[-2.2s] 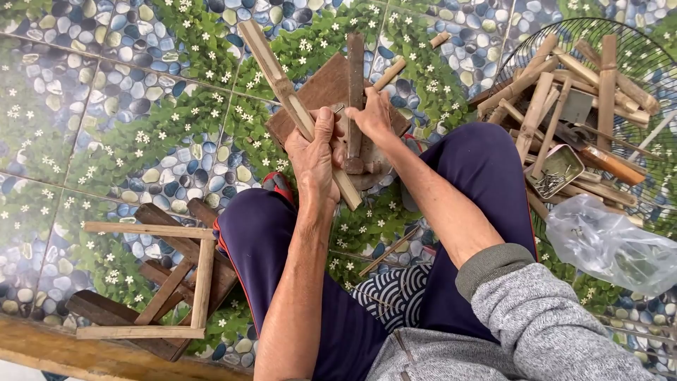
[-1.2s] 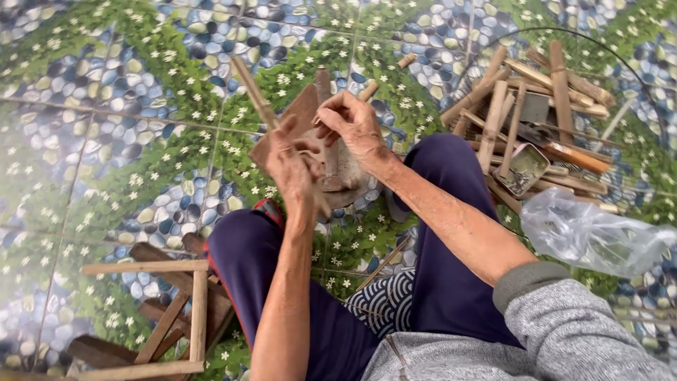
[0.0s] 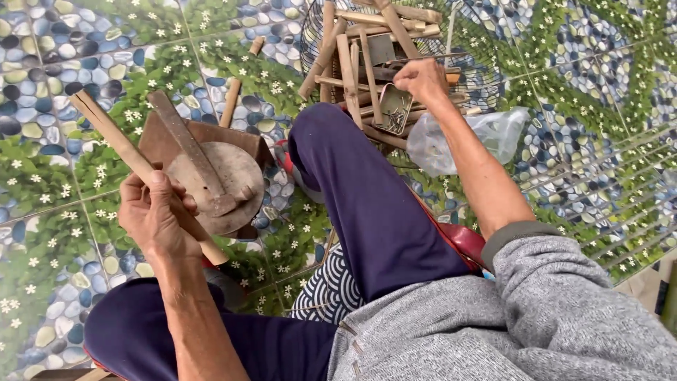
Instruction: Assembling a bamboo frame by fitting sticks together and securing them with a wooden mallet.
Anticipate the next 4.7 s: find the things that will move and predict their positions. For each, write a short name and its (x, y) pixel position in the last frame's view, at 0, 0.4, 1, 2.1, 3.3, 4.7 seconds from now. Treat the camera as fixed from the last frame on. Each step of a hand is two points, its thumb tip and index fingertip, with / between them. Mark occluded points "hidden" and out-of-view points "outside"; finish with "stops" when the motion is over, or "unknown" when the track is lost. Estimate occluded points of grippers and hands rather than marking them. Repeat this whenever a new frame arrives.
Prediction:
long split bamboo slat: (148, 177) (158, 179) (173, 151) (103, 185) (110, 177) (116, 171)
left hand: (156, 171)/(155, 171) (165, 173)/(163, 172) (185, 183)/(182, 173) (109, 191)/(122, 184) (97, 189)/(111, 185) (84, 195)/(92, 183)
right hand: (396, 83)/(395, 79) (401, 70)/(398, 63) (174, 131)/(175, 126) (135, 131)/(132, 126) (176, 95)/(166, 97) (172, 114)/(163, 104)

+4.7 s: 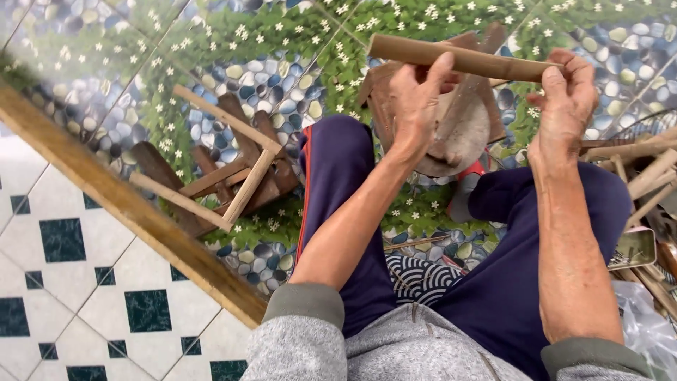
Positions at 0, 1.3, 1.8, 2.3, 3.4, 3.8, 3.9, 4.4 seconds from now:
long split bamboo slat: (465, 60) (449, 58) (440, 56) (453, 62) (438, 46) (439, 52) (440, 52) (435, 49)
right hand: (549, 71)/(555, 56) (457, 94)/(473, 81) (455, 104)/(468, 80) (450, 96)/(467, 82) (458, 98)/(467, 82) (488, 81)/(469, 84) (485, 83)/(466, 86) (463, 93)/(458, 100)

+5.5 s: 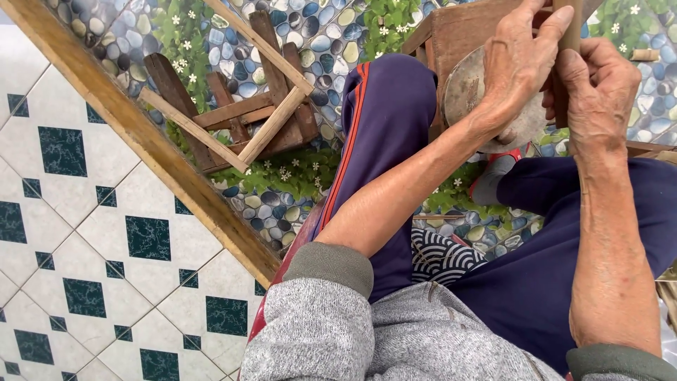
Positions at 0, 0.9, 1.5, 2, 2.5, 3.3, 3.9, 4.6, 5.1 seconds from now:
long split bamboo slat: (568, 26) outside outside outside outside (616, 9) (608, 12) (598, 9) (592, 9)
right hand: (561, 43)/(558, 62) outside/(672, 16) outside/(675, 15) (667, 13)/(639, 21) (663, 19)/(625, 39) (583, 46)/(589, 17) (576, 47)/(585, 21) (556, 46)/(566, 20) (545, 48)/(562, 20)

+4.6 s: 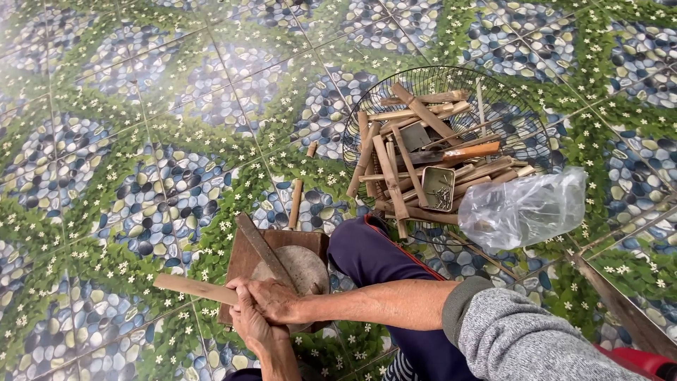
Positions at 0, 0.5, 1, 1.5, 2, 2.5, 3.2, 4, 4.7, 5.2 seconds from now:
long split bamboo slat: (217, 293) (217, 293) (217, 294) (216, 294) (216, 294) (214, 295) (210, 294) (171, 309) (173, 306) (177, 298)
flat pale bamboo stick: (390, 177) (390, 177) (390, 177) (390, 177) (390, 177) (390, 177) (390, 177) (390, 177) (391, 175) (418, 157)
left hand: (238, 286)/(223, 278) (235, 288)/(224, 277) (235, 288)/(227, 277) (235, 289)/(230, 276) (233, 290)/(230, 276) (231, 292)/(229, 276) (229, 294)/(232, 279) (200, 307)/(209, 294) (199, 310)/(207, 298) (204, 303)/(214, 293)
right hand: (235, 305)/(229, 287) (236, 309)/(228, 287) (236, 309)/(228, 286) (235, 309)/(227, 287) (235, 309)/(227, 287) (235, 310)/(227, 288) (233, 307)/(224, 291) (224, 319)/(206, 298) (392, 194)/(387, 170) (405, 157)/(409, 137)

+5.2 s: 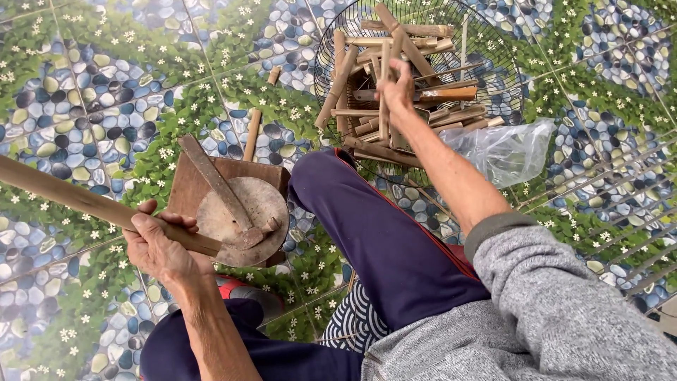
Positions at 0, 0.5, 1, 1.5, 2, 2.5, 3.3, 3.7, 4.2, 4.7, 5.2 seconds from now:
long split bamboo slat: (100, 207) (122, 214) (140, 215) (137, 215) (135, 215) (130, 214) (131, 204) (139, 217) (120, 219) (129, 221) (144, 234)
small metal tin of nails: (410, 127) (410, 127) (410, 130) (428, 125) stops
flat pale bamboo stick: (397, 85) (416, 57) stops
narrow pale bamboo stick: (384, 90) (378, 54) stops
dark brown bamboo stick: (383, 152) (383, 152) (383, 152) (383, 152) (381, 150) (380, 147) (361, 145) (354, 173) stops
left hand: (138, 216)/(152, 206) (141, 216)/(153, 204) (148, 213)/(162, 202) (149, 213)/(162, 202) (148, 215)/(161, 204) (145, 214)/(161, 204) (155, 208)/(167, 200) (145, 219)/(162, 206) (141, 223)/(154, 206) (140, 222)/(143, 208) (115, 231)/(124, 217)
right hand: (381, 85)/(389, 62) (374, 97)/(370, 92) (432, 117)/(425, 110) (448, 117)/(441, 106) (361, 144)/(362, 139) (348, 136)/(358, 139) (319, 120)/(329, 118) (299, 108)/(300, 100) (166, 242)/(162, 232) (163, 261)/(169, 246) (201, 245)/(202, 234)

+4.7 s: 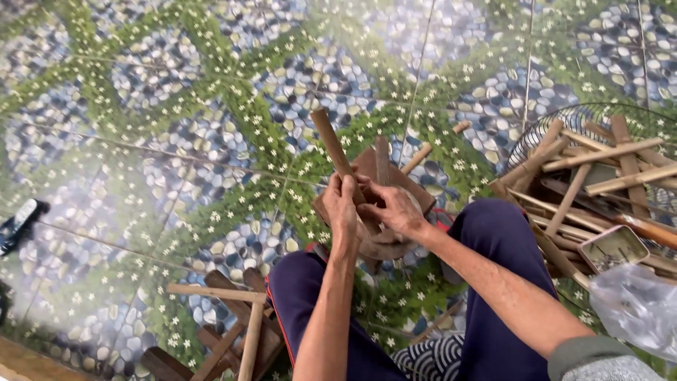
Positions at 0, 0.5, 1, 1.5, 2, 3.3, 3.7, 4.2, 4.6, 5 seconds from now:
left hand: (347, 173)/(353, 166) (342, 170)/(349, 164) (316, 174)/(319, 166) (312, 178)/(309, 170) (311, 182)/(306, 170) (341, 174)/(340, 169) (344, 174)/(344, 168) stops
right hand: (348, 206)/(353, 200) (363, 214)/(367, 207) (377, 183)/(380, 177) (382, 175)/(384, 164) (385, 174)/(386, 158) (360, 190)/(369, 195) stops

